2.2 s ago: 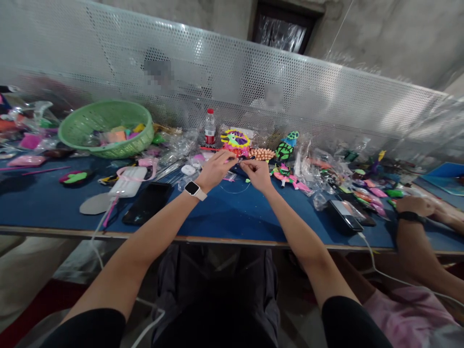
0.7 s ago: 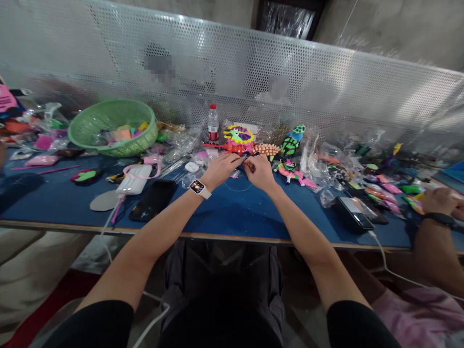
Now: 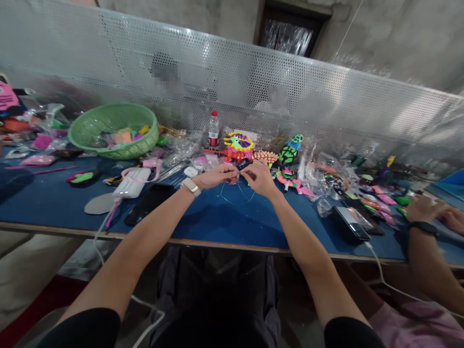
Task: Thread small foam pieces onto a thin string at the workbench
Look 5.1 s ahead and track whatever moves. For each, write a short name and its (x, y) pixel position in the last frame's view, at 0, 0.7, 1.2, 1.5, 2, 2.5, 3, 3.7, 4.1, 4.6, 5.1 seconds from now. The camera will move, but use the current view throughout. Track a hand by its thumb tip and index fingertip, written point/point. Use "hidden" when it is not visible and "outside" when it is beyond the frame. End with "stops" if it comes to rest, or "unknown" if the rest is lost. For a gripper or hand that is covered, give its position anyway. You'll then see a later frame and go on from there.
thin clear string: (241, 189) (238, 198) stops
left hand: (240, 174)/(234, 180) (241, 166)/(237, 172) (242, 170)/(240, 173) (237, 168)/(242, 169) (242, 171)/(241, 169) (238, 172)/(240, 171) (241, 175)/(235, 175) (239, 166)/(235, 168) (236, 168)/(243, 167) (236, 167)/(243, 168) (240, 170)/(239, 169)

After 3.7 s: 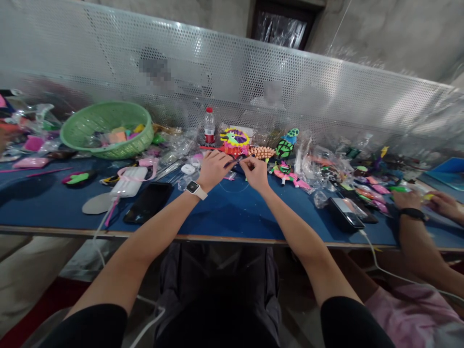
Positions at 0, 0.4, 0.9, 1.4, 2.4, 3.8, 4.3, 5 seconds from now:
left hand: (236, 161)/(232, 164) (233, 163)/(239, 163) (233, 163)/(240, 163) (237, 166)/(236, 165) (240, 176)/(238, 164) (233, 165)/(238, 164) (231, 165)/(237, 162) (235, 163)/(237, 165)

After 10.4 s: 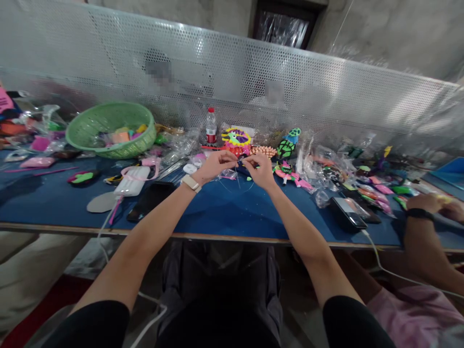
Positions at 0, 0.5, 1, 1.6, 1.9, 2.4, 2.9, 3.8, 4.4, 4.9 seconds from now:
left hand: (238, 165)/(236, 162) (238, 165)/(234, 166) (235, 159)/(232, 164) (230, 162)/(236, 163) (234, 163)/(237, 165) (235, 165)/(236, 168) (238, 167)/(238, 165) (240, 164)/(232, 172) (234, 163)/(238, 163) (237, 166)/(237, 169)
right hand: (241, 159)/(241, 164) (242, 159)/(241, 163) (243, 158)/(243, 164) (239, 162)/(240, 168) (242, 162)/(242, 166) (237, 165)/(235, 166) stops

